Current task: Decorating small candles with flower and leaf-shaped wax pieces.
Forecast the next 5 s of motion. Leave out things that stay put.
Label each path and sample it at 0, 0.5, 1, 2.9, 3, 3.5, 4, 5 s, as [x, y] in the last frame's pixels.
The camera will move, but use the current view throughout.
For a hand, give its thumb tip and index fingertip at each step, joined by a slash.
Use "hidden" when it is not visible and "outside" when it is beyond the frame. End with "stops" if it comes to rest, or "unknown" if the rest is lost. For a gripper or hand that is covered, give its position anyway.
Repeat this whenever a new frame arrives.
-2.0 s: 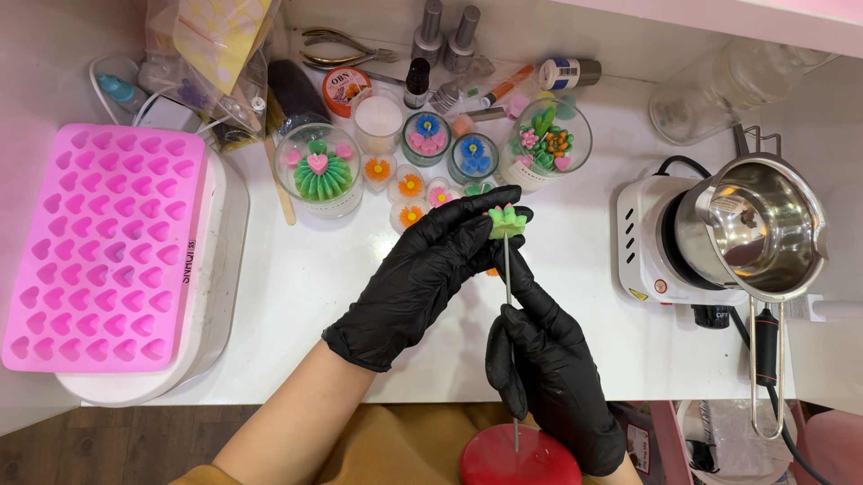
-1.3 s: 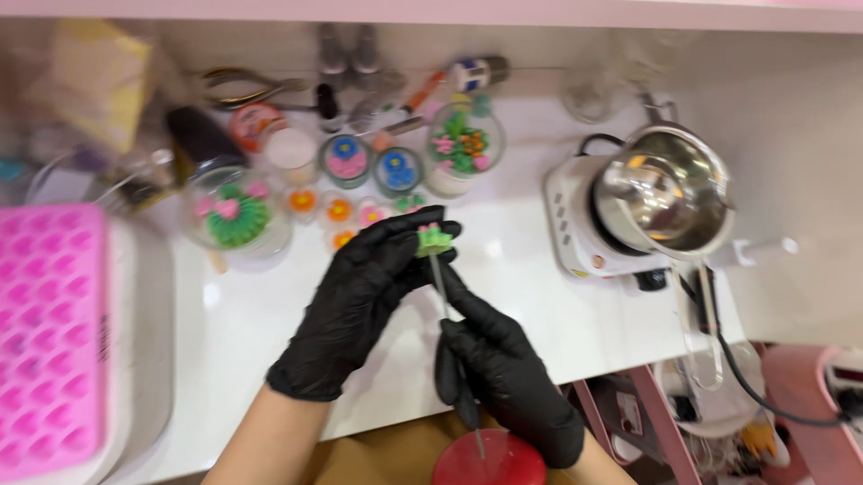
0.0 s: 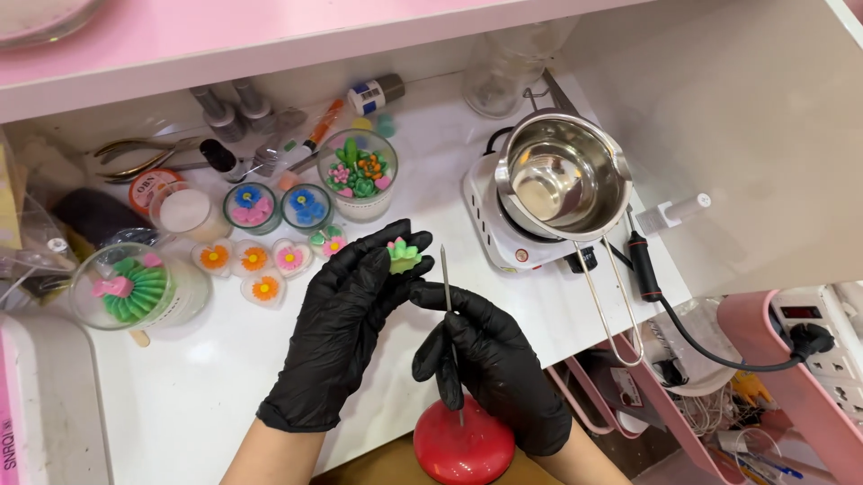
green and pink wax succulent: [402, 256] [386, 257] [379, 265] [429, 243] [447, 257] [469, 244] [479, 268] [461, 254]
metal spike with round red base: [462, 436] [442, 376] [460, 310] stops
screwdriver with black and red handle: [642, 261] [642, 261] [642, 261] hidden [531, 359] [496, 327] [519, 316] [489, 292]
left hand: [377, 252]/[404, 228] [376, 263]/[386, 232] [375, 267]/[374, 237] [416, 257]/[426, 218] [451, 270]/[456, 233] [486, 289]/[486, 266] [497, 317]/[508, 295] [475, 298]/[481, 276]
right hand: [450, 323]/[417, 294] [431, 329]/[403, 324] [516, 372]/[506, 354] unknown

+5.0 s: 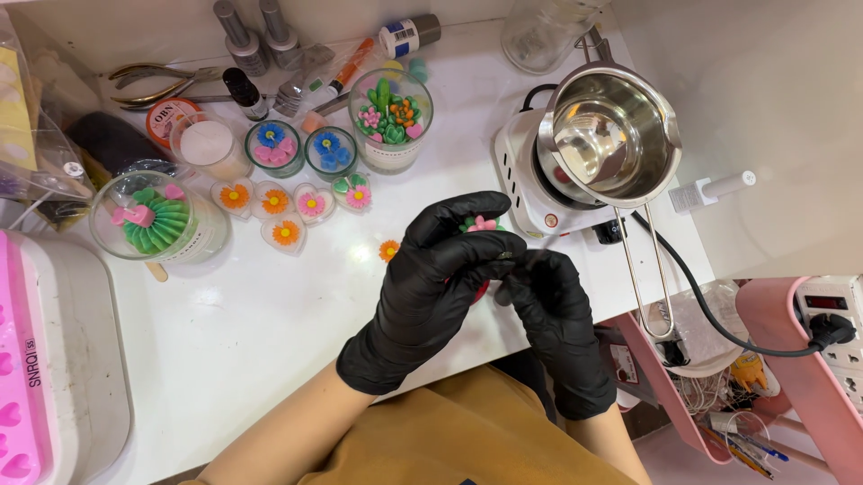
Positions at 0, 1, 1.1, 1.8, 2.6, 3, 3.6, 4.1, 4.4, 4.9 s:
green and pink wax succulent: [481, 225] [496, 224] [495, 223] [500, 227] [493, 232] [479, 245] [503, 246] [345, 205] [351, 211] [360, 206]
metal spike with round red base: [480, 288] [480, 288] [480, 288] [480, 288] [480, 288] [480, 288] [470, 359] [449, 380] [417, 416] [401, 452]
screwdriver with black and red handle: [507, 267] [517, 301] [524, 302] [571, 314] [773, 379] [692, 162] [675, 240] stops
left hand: [491, 272]/[503, 249] [502, 274]/[520, 250] [509, 274]/[521, 249] [513, 276]/[532, 248] [507, 283]/[520, 258] [495, 302]/[510, 271] [524, 299]/[527, 281] [315, 212]/[319, 167] [311, 219]/[335, 181] [320, 211]/[360, 190]
right hand: [516, 286]/[516, 259] [529, 301]/[530, 274] [545, 294]/[542, 269] [588, 281]/[592, 269] outside [728, 113]/[713, 100] [530, 331]/[541, 283] [487, 313]/[465, 271] [456, 327]/[428, 262] [421, 352]/[402, 274]

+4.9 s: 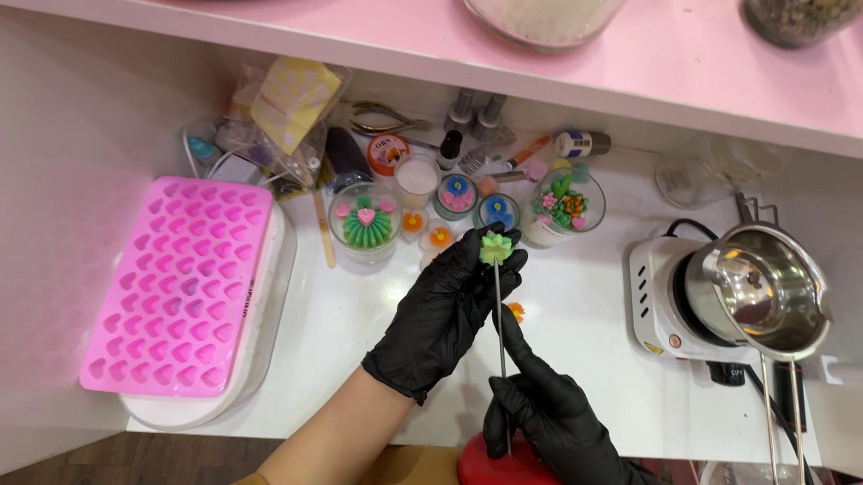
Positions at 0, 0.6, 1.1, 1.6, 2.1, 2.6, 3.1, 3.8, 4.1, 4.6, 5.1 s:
green and pink wax succulent: [495, 248] [500, 244] [503, 244] [517, 253] [522, 259] [533, 258] [540, 258] [547, 263] [579, 323] [569, 374] [557, 356]
metal spike with round red base: [503, 461] [511, 461] [513, 457] [514, 456] [517, 454] [519, 453] [519, 451] [518, 453] [506, 424] [477, 328] [492, 305]
left hand: [465, 241]/[497, 235] [471, 242]/[497, 226] [475, 242]/[501, 225] [498, 250]/[515, 229] [512, 258]/[527, 232] [520, 257]/[538, 233] [522, 253]/[541, 233] [532, 257]/[551, 239] [577, 320]/[606, 309] [597, 395]/[606, 372] [555, 388]/[563, 310]
right hand: [501, 391]/[504, 316] [507, 385]/[507, 316] [506, 386]/[508, 317] [512, 392]/[512, 324] [512, 398]/[515, 330] [513, 397]/[520, 328] [515, 397]/[521, 332] [512, 397]/[519, 333] [534, 389]/[519, 359] [521, 437]/[524, 413] [540, 403]/[567, 374]

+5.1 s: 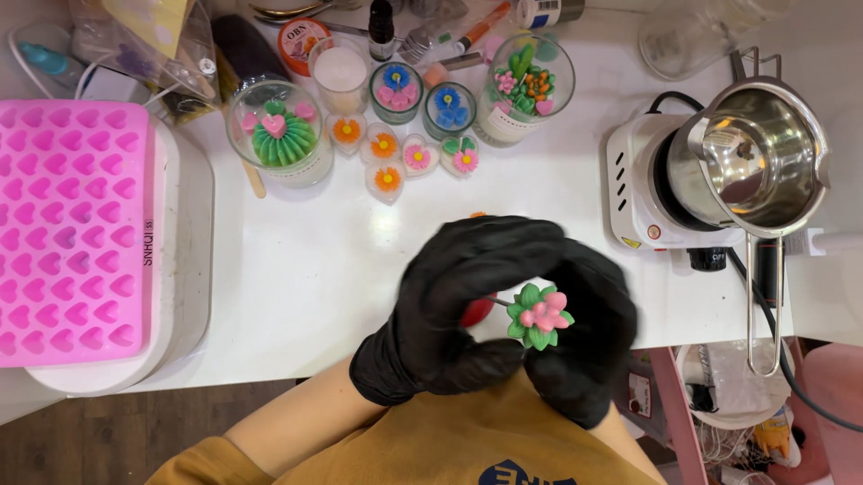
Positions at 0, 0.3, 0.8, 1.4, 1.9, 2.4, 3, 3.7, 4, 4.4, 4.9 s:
green and pink wax succulent: [539, 315] [542, 328] [547, 324] [552, 330] [554, 331] [554, 330] [555, 329] [560, 327] [562, 326] [561, 323] [550, 311]
left hand: [538, 353]/[547, 256] [539, 353]/[539, 304] [540, 348]/[548, 293] [540, 353]/[545, 297] [539, 360]/[541, 301] [539, 361]/[539, 304] [538, 362]/[539, 311] [542, 357]/[546, 312] [544, 354]/[540, 321] [545, 353]/[549, 312] [535, 340]/[537, 280]
right hand: [527, 339]/[557, 306] [545, 371]/[607, 325] [540, 346]/[599, 324] [556, 358]/[598, 327] [557, 363]/[595, 332] [560, 363]/[591, 330] [561, 359]/[598, 325] [570, 352]/[607, 324] [567, 353]/[602, 327] [570, 348]/[602, 323] [556, 345]/[598, 294]

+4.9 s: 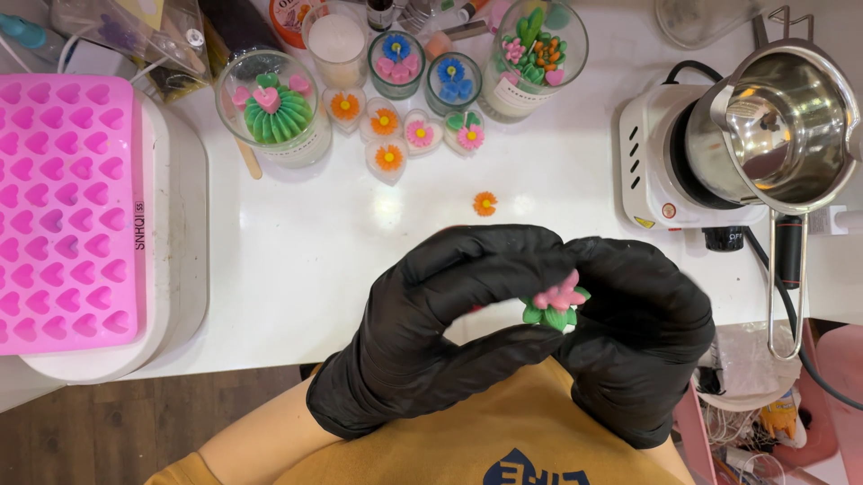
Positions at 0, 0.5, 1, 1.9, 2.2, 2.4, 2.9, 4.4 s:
green and pink wax succulent: [556, 302] [551, 313] [529, 343] [528, 344] [528, 347] [528, 348] [528, 351] [552, 329]
metal spike with round red base: [472, 307] [472, 307] [457, 257] [461, 254] stops
left hand: [540, 335]/[544, 272] [478, 298]/[476, 269] [493, 312]/[492, 272] [483, 300]/[491, 278] [486, 299]/[493, 276] [486, 298]/[494, 275] [486, 298]/[493, 276] [485, 300]/[500, 272]
right hand: [561, 337]/[607, 282] [535, 344]/[554, 262] [542, 330]/[520, 325] [551, 325]/[512, 320] [554, 323]/[514, 320] [558, 325]/[513, 320] [561, 329]/[514, 330] [554, 332]/[547, 298]

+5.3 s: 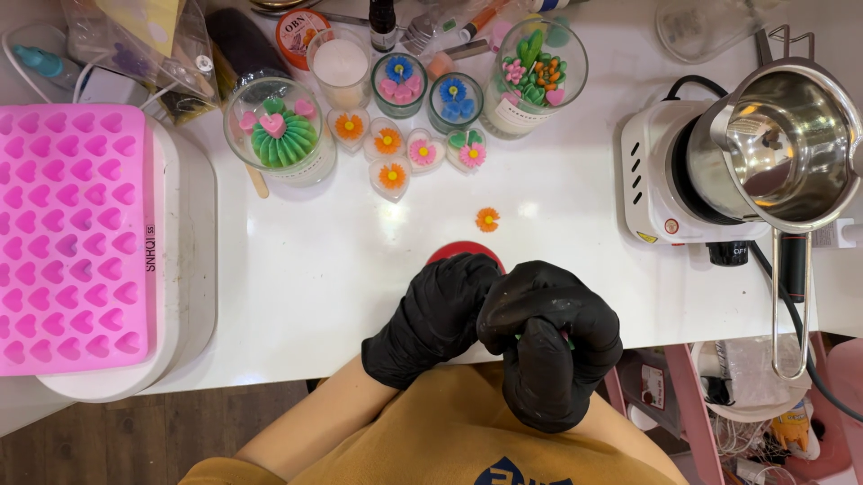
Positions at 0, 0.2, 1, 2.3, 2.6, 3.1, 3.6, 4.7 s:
green and pink wax succulent: [560, 337] [559, 343] [558, 344] [543, 333] [545, 331] [589, 336] [613, 200] [531, 191]
metal spike with round red base: [465, 255] [465, 257] [465, 256] [465, 253] [465, 252] [466, 249] [469, 276] [344, 283]
left hand: [489, 304]/[498, 276] [490, 305]/[498, 279] [486, 306]/[497, 278] [485, 305]/[498, 271] [487, 304]/[495, 269] [484, 297]/[496, 268] [471, 312]/[487, 281] [346, 296]/[313, 225]
right hand: [533, 325]/[511, 309] [535, 331]/[519, 313] [535, 334]/[516, 320] [496, 320]/[527, 294] [492, 298]/[517, 293] [584, 342]/[547, 304] [634, 180]/[601, 166] [572, 180]/[517, 152]

